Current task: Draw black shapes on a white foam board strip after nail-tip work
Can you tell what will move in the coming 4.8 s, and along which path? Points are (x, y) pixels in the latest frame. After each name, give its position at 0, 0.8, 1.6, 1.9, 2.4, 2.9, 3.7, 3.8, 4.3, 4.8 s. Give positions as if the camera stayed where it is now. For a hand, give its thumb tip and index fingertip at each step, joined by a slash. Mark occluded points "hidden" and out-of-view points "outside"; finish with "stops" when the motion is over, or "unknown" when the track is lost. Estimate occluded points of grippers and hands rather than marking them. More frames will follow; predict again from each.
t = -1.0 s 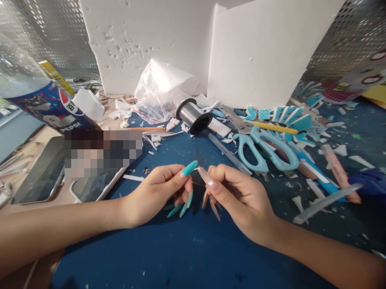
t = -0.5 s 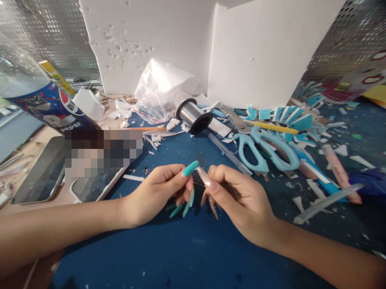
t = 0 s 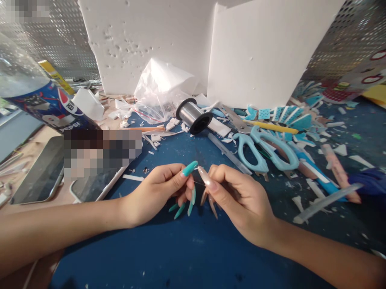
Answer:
thin wire with small silvery beads: (197, 175) (198, 176) (198, 176) (198, 175) (196, 177) (196, 177) (195, 170) (194, 169) (192, 168) (189, 169)
left hand: (200, 170)/(190, 190) (200, 171)/(190, 190) (199, 170)/(189, 191) (198, 169)/(190, 190) (197, 170)/(188, 190) (197, 169)/(183, 191) (193, 168)/(183, 190) (189, 168)/(182, 188) (193, 225)/(184, 192) (163, 233)/(162, 181)
right hand: (207, 179)/(220, 202) (208, 178)/(222, 202) (208, 178)/(220, 202) (205, 177)/(217, 200) (201, 176)/(204, 196) (200, 173)/(202, 192) (201, 173)/(206, 196) (203, 169)/(209, 192) (205, 164)/(210, 185) (199, 165)/(208, 186)

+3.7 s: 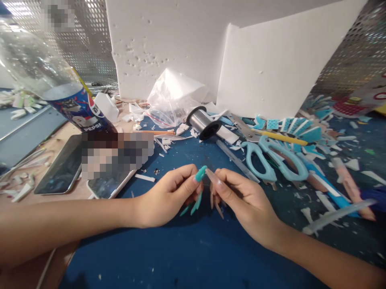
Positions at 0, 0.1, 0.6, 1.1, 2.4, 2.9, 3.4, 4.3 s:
left hand: (205, 172)/(194, 192) (201, 171)/(193, 191) (203, 227)/(194, 195) (173, 233)/(172, 183) (176, 176)/(180, 177) (177, 170)/(181, 175) (184, 160)/(183, 177) (176, 171)/(172, 176)
right hand: (212, 177)/(216, 200) (214, 173)/(218, 197) (215, 169)/(219, 190) (211, 169)/(217, 191) (221, 159)/(224, 183) (224, 160)/(225, 184) (231, 164)/(230, 187) (227, 162)/(229, 186)

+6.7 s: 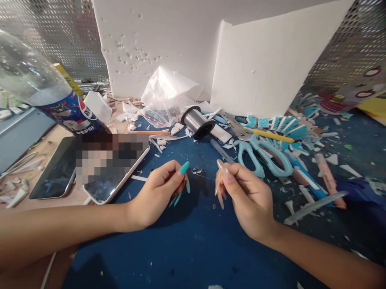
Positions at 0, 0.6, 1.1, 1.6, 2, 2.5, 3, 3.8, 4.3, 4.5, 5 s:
thin wire with small silvery beads: (202, 175) (200, 173) (198, 173) (202, 179) (207, 181) (210, 183) (212, 183) (212, 187) (207, 182) stops
left hand: (186, 167)/(182, 185) (190, 180)/(188, 177) (179, 161)/(169, 178) (184, 163)/(179, 163) (173, 173)/(171, 177) (183, 169)/(178, 168) (190, 173)/(185, 163) (176, 155)/(171, 145) (171, 151)/(168, 141) (170, 151)/(167, 141) (155, 129)/(155, 119)
right hand: (224, 169)/(222, 191) (210, 174)/(211, 193) (208, 170)/(207, 189) (224, 169)/(218, 191) (233, 166)/(224, 191) (236, 166)/(227, 192) (237, 166)/(228, 192) (240, 169)/(231, 194) (235, 164)/(226, 190) stops

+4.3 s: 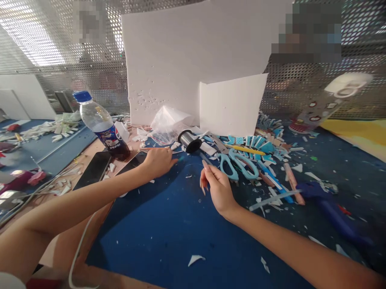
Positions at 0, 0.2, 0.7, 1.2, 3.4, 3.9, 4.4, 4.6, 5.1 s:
left hand: (171, 162)/(169, 155) (170, 162)/(169, 155) (160, 146)/(160, 139) (170, 140)/(172, 134) (170, 141)/(172, 136) (163, 139)/(164, 135) (159, 132)/(159, 135) (158, 141)/(161, 147) (179, 175)/(175, 176)

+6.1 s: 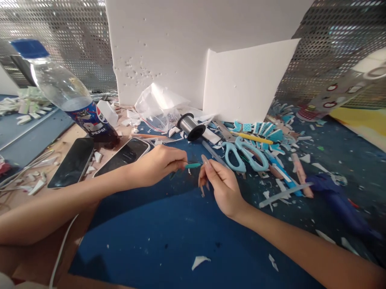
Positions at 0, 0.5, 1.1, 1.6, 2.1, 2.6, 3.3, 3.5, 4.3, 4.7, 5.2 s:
thin wire with small silvery beads: (192, 171) (191, 182) (193, 171) (196, 171) (197, 173) (194, 171) stops
left hand: (184, 161)/(179, 171) (188, 181)/(183, 187) (185, 160)/(182, 159) (189, 160)/(185, 170) (197, 167)/(193, 182) (194, 166)/(187, 182) (193, 167)/(189, 180) (192, 167)/(188, 181) (196, 166)/(188, 181) (196, 163)/(187, 179) (197, 161)/(188, 178)
right hand: (205, 162)/(202, 181) (191, 178)/(201, 196) (207, 156)/(208, 177) (210, 160)/(207, 177) (204, 172)/(203, 187) (200, 167)/(202, 184) (199, 167)/(201, 184) (199, 167)/(202, 185) (198, 167)/(202, 186) (197, 166)/(201, 185) (192, 166)/(194, 184)

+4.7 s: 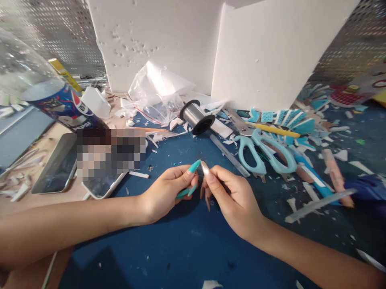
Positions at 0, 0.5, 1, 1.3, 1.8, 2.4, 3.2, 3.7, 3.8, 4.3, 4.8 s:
left hand: (204, 168)/(191, 187) (205, 167)/(193, 187) (202, 166)/(190, 188) (201, 166)/(190, 188) (205, 172)/(193, 190) (209, 175)/(199, 195) (199, 166)/(184, 185) (196, 160)/(179, 182) (197, 162)/(182, 184) (194, 161)/(194, 178) (186, 157)/(196, 140)
right hand: (204, 171)/(210, 196) (199, 171)/(201, 192) (203, 168)/(207, 192) (203, 169)/(206, 192) (201, 173)/(205, 193) (204, 178)/(207, 195) (214, 163)/(215, 185) (205, 169)/(209, 193) (212, 167)/(208, 184) (212, 174)/(218, 199) (231, 160)/(228, 187)

